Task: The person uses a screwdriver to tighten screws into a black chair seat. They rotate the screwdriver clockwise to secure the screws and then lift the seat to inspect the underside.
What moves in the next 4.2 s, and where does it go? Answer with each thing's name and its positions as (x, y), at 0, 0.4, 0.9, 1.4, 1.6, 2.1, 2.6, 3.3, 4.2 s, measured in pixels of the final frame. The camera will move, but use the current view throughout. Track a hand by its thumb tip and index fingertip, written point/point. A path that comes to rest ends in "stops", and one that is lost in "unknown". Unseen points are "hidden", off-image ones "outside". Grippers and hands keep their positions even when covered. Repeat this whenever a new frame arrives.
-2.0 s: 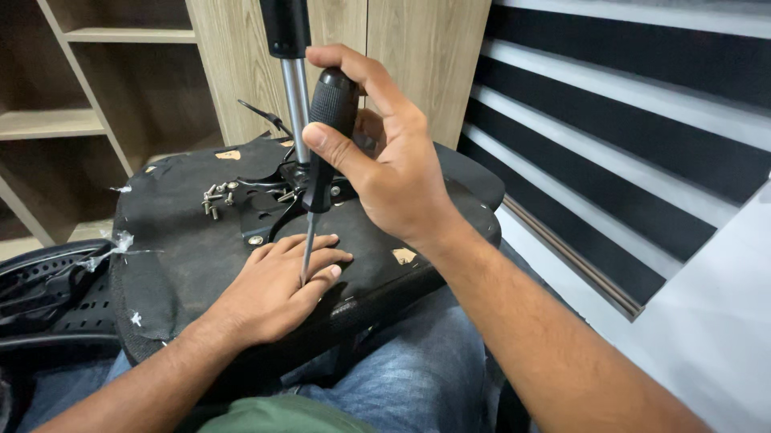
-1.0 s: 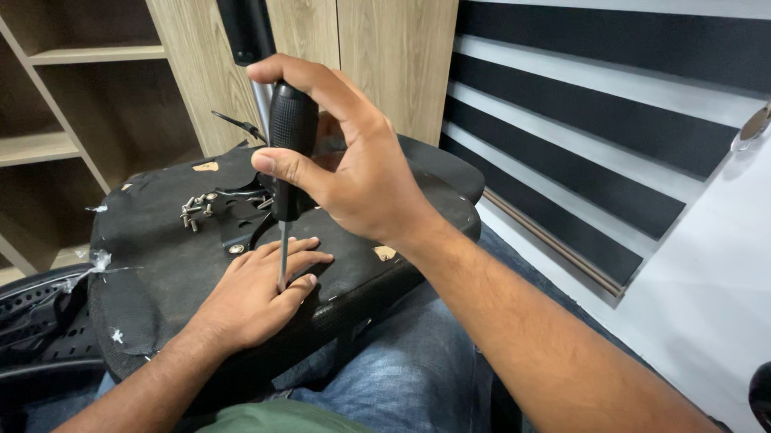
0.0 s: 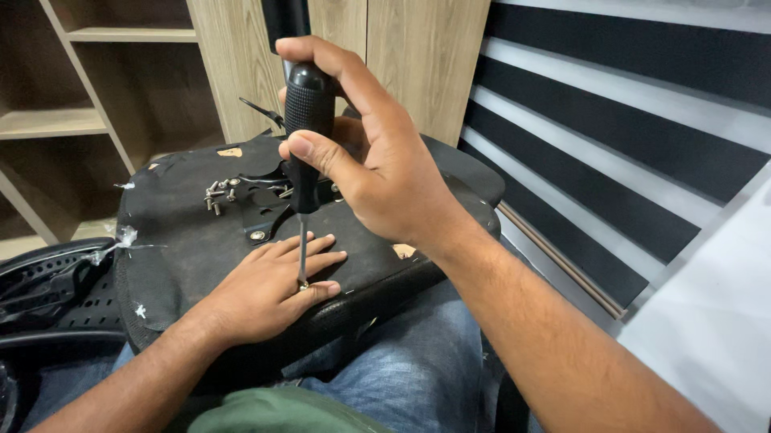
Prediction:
black-handled screwdriver: (306, 162) (306, 162) (286, 165) (303, 161) (311, 162) (311, 165) (309, 160) (320, 155) (309, 156)
left hand: (332, 292)/(342, 255) (332, 289)/(343, 254) (329, 279)/(341, 252) (326, 278)/(340, 254) (324, 274)/(342, 252) (315, 307)/(328, 262) (299, 300)/(311, 291) (306, 293)/(305, 294) (307, 295)/(312, 294)
right hand: (287, 140)/(281, 48) (286, 140)/(291, 52) (252, 156)/(259, 55) (281, 149)/(293, 51) (280, 147)/(293, 46) (273, 157)/(298, 51) (284, 156)/(299, 47) (302, 148)/(316, 52) (297, 148)/(304, 32)

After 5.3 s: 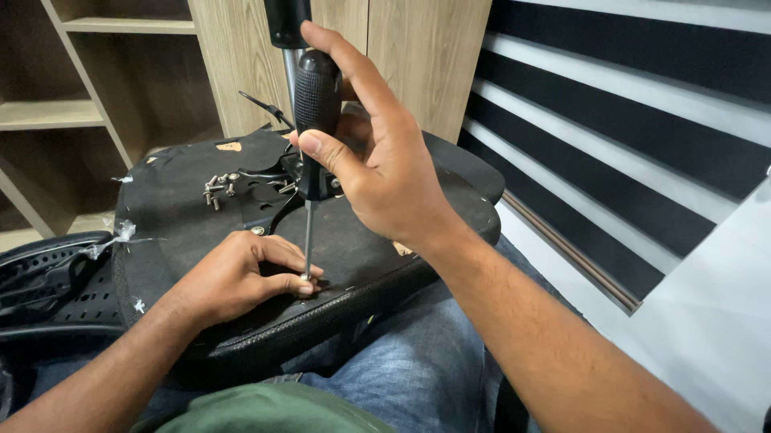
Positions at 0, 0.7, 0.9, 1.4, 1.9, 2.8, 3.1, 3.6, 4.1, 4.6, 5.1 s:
black-handled screwdriver: (314, 150) (311, 156) (306, 157) (305, 159) (310, 154) (315, 152) (314, 151) (313, 153) (315, 152) (303, 177) (343, 135)
left hand: (307, 291)/(313, 284) (309, 298)/(322, 286) (310, 294)/(323, 284) (313, 295)/(325, 286) (327, 271)/(338, 250) (321, 272)/(336, 253) (321, 272)/(336, 252) (321, 272)/(336, 251) (321, 274)/(336, 251) (320, 274)/(336, 249) (324, 280)/(332, 250)
right hand: (297, 140)/(312, 27) (284, 155)/(303, 35) (281, 167)/(296, 47) (280, 171)/(291, 58) (286, 149)/(297, 48) (299, 147)/(301, 37) (299, 143)/(298, 32) (289, 139)/(294, 45) (300, 138)/(297, 40) (267, 169)/(276, 88) (320, 106)/(351, 22)

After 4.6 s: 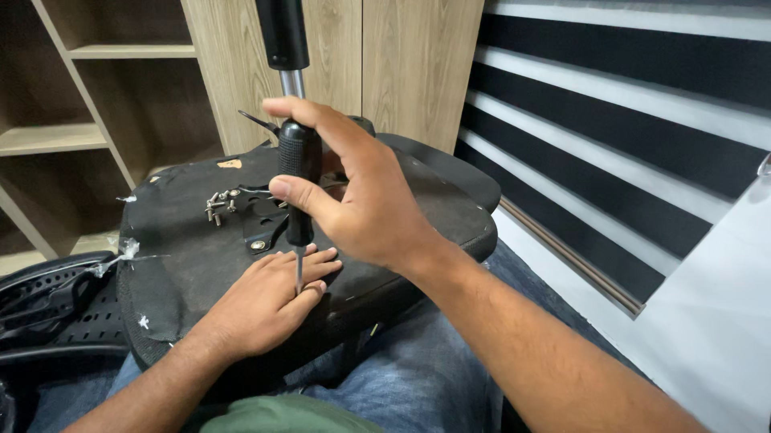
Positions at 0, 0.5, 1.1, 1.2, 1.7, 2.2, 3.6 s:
black-handled screwdriver: (300, 196) (337, 154) (328, 170) (324, 175) (317, 177) (312, 180) (314, 171)
right hand: (266, 190)/(273, 113) (315, 129)/(342, 51) (310, 143)/(329, 76) (309, 150)/(325, 82) (278, 163)/(304, 73) (279, 173)/(288, 88) (300, 158)/(295, 73)

